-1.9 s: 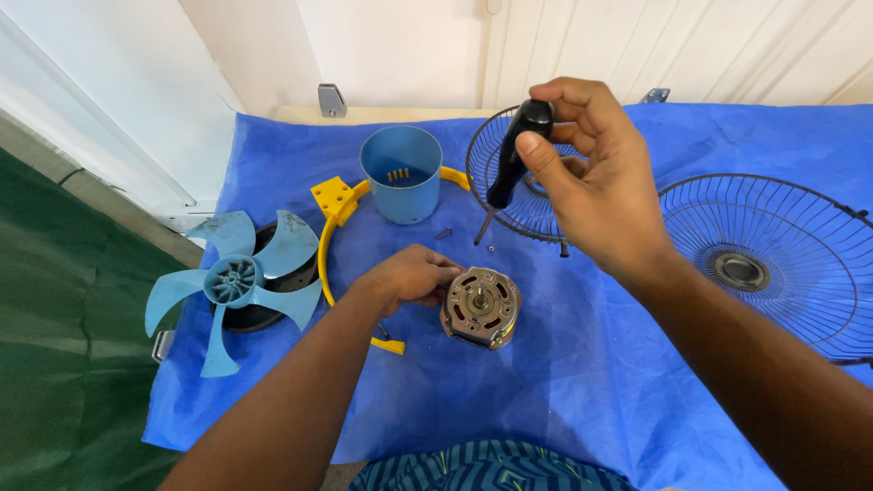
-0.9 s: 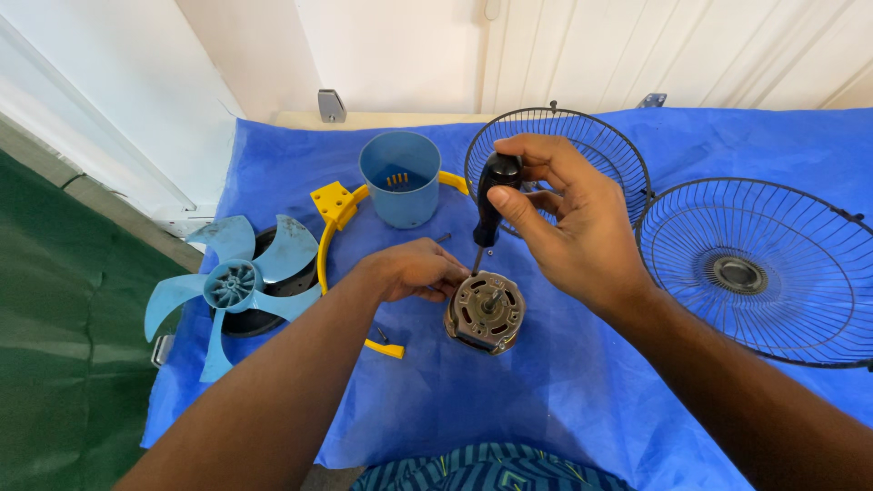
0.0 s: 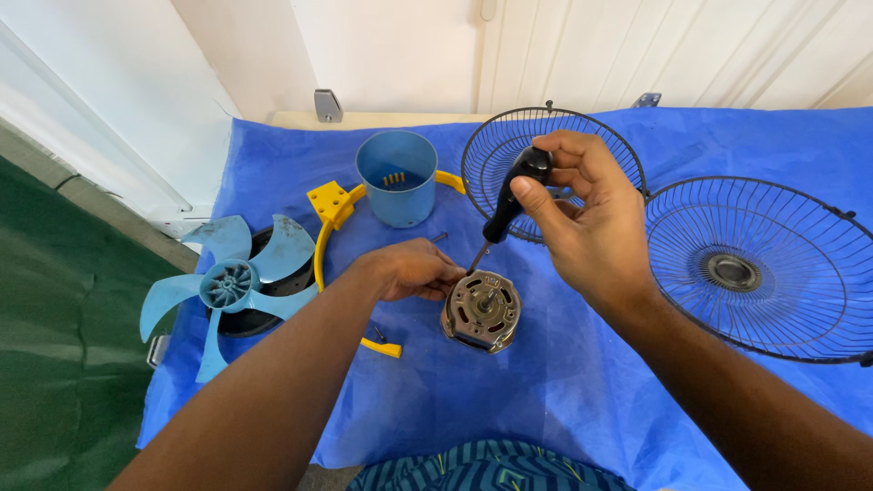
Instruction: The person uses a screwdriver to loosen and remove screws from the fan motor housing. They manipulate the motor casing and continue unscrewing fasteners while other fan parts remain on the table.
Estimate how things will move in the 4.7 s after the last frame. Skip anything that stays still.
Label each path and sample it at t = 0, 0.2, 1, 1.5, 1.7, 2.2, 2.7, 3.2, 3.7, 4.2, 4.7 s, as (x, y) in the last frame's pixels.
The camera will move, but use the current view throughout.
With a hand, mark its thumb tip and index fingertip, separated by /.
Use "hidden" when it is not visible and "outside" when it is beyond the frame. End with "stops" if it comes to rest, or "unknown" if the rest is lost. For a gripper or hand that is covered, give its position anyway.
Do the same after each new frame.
black-handled screwdriver: (507, 209) (512, 206) (485, 226) (459, 220) stops
right hand: (519, 186)/(538, 146) (529, 179)/(546, 142) (478, 222)/(505, 174) (454, 211)/(459, 165) (459, 192)/(461, 158) (453, 194)/(450, 163) (447, 193)/(461, 158) (458, 198)/(445, 164) stops

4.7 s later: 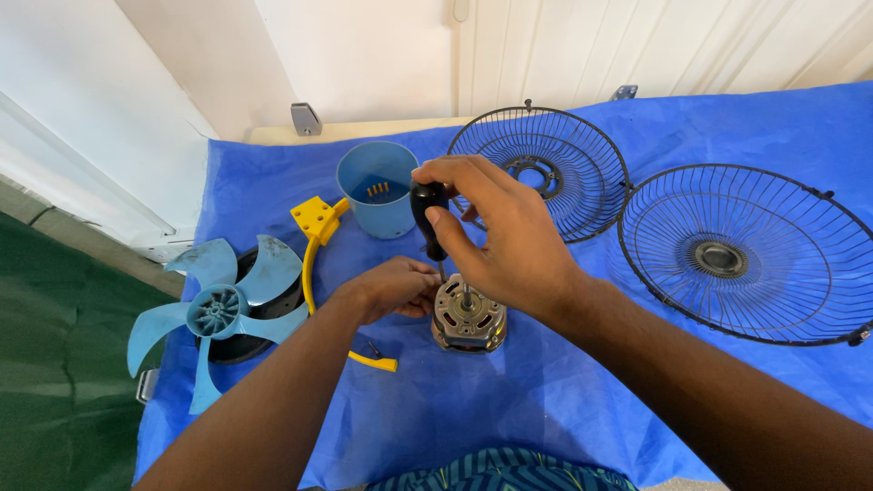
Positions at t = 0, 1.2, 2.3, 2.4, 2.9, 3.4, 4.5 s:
left hand: (442, 277)/(452, 290) (445, 278)/(452, 291) (438, 268)/(433, 228) (446, 257)/(428, 219) (441, 247)/(436, 211) (445, 250)/(438, 200) (459, 316)/(450, 276)
right hand: (433, 216)/(421, 175) (425, 219)/(418, 174) (422, 216)/(418, 169) (419, 217)/(414, 170) (423, 219)/(412, 169) (419, 231)/(408, 181) (429, 199)/(429, 151)

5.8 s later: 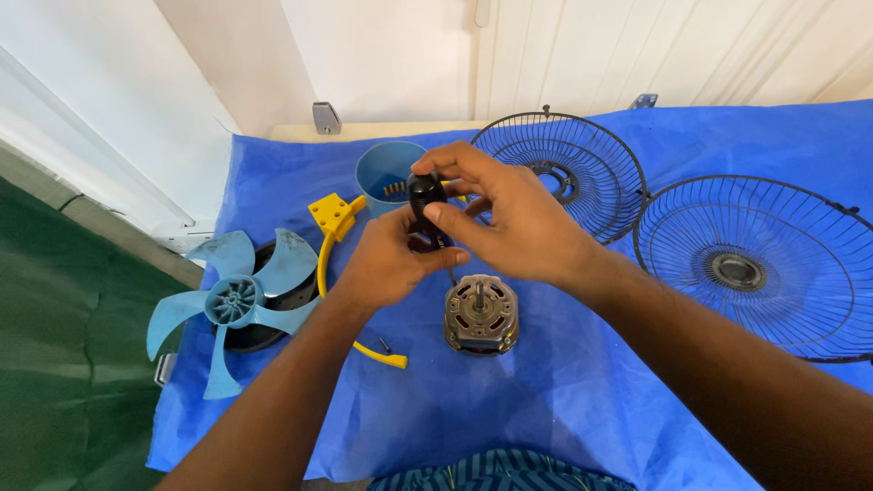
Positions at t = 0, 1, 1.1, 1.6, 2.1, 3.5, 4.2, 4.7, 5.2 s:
black-handled screwdriver: (435, 226) (445, 219) (444, 221) (444, 219) (444, 221) (445, 220) (445, 224) (452, 222) (460, 218)
left hand: (465, 257)/(451, 223) (460, 243)/(456, 234) (461, 243)/(458, 228) (461, 243)/(446, 236) (465, 242)/(436, 232) (450, 290)/(462, 298) (454, 290)/(463, 295) (453, 297)/(466, 283) (451, 296)/(469, 285)
right hand: (437, 213)/(422, 168) (447, 203)/(435, 157) (445, 202)/(431, 158) (443, 191)/(436, 154) (436, 200)/(432, 159) (451, 192)/(433, 152) (428, 207)/(440, 161) (445, 200)/(450, 157) (465, 192)/(465, 150)

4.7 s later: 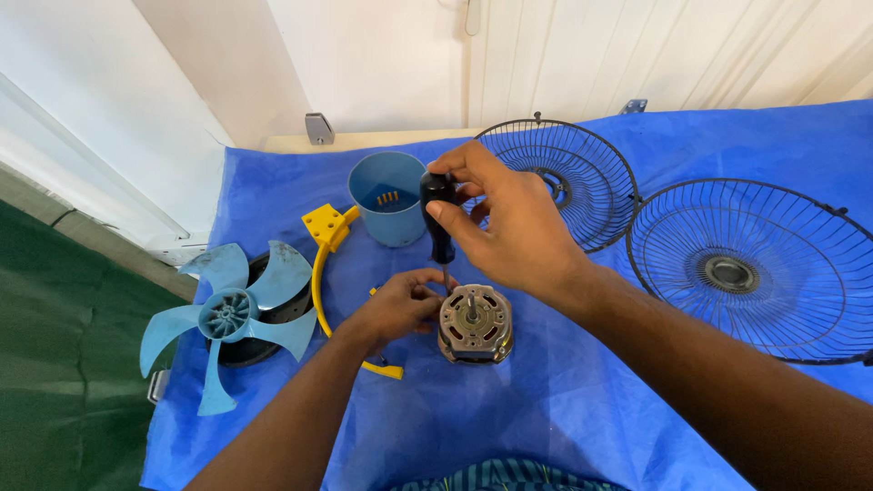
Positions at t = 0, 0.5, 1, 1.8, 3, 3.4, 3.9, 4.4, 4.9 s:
black-handled screwdriver: (441, 233) (448, 229) (452, 225) (457, 218) (462, 228) (469, 226) (473, 227) (433, 241) (427, 241)
right hand: (432, 211)/(436, 167) (453, 202)/(452, 159) (457, 195)/(459, 157) (468, 186)/(471, 151) (475, 200)/(473, 161) (483, 198)/(490, 162) (470, 194)/(509, 170) (430, 219)/(440, 183) (407, 223)/(422, 181)

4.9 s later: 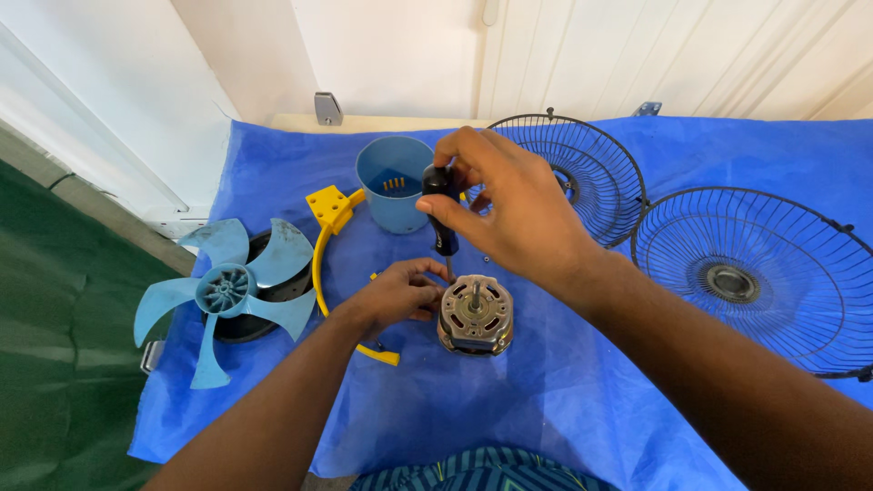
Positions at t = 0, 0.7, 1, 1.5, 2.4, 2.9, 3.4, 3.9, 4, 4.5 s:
left hand: (440, 294)/(452, 281) (450, 238)/(433, 222) (443, 235)/(437, 221) (456, 234)/(443, 215) (461, 234)/(448, 217) (461, 229)/(446, 218) (460, 228)/(441, 217) (460, 227)/(441, 217) (459, 230)/(442, 218) (461, 227)/(435, 223)
right hand: (423, 205)/(441, 164) (432, 190)/(439, 159) (443, 187)/(431, 145) (440, 189)/(432, 149) (442, 185)/(435, 147) (447, 182)/(432, 143) (444, 179)/(435, 140) (444, 179)/(435, 144) (448, 176)/(436, 140) (442, 182)/(430, 148)

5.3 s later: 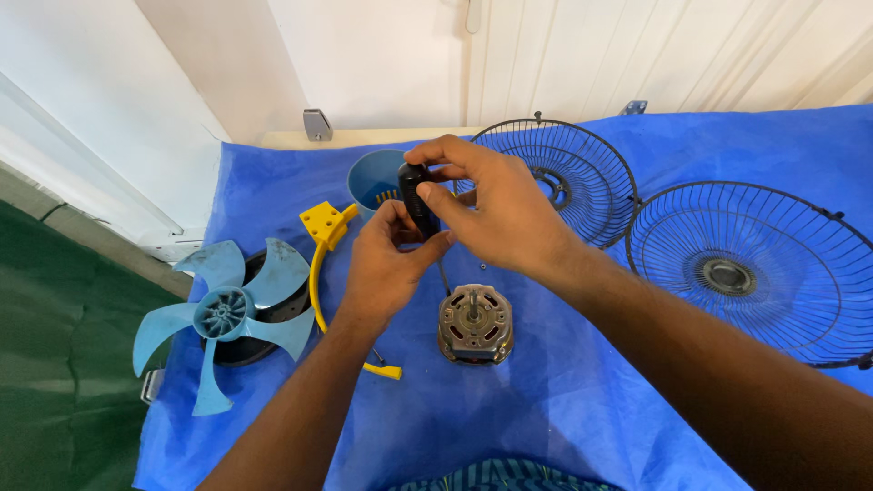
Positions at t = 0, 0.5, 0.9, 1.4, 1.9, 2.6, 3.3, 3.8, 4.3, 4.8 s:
right hand: (426, 193)/(415, 158) (424, 198)/(420, 163) (424, 197)/(413, 163) (429, 194)/(412, 161) (421, 201)/(412, 163) (424, 193)/(413, 158) (420, 191)/(404, 152) stops

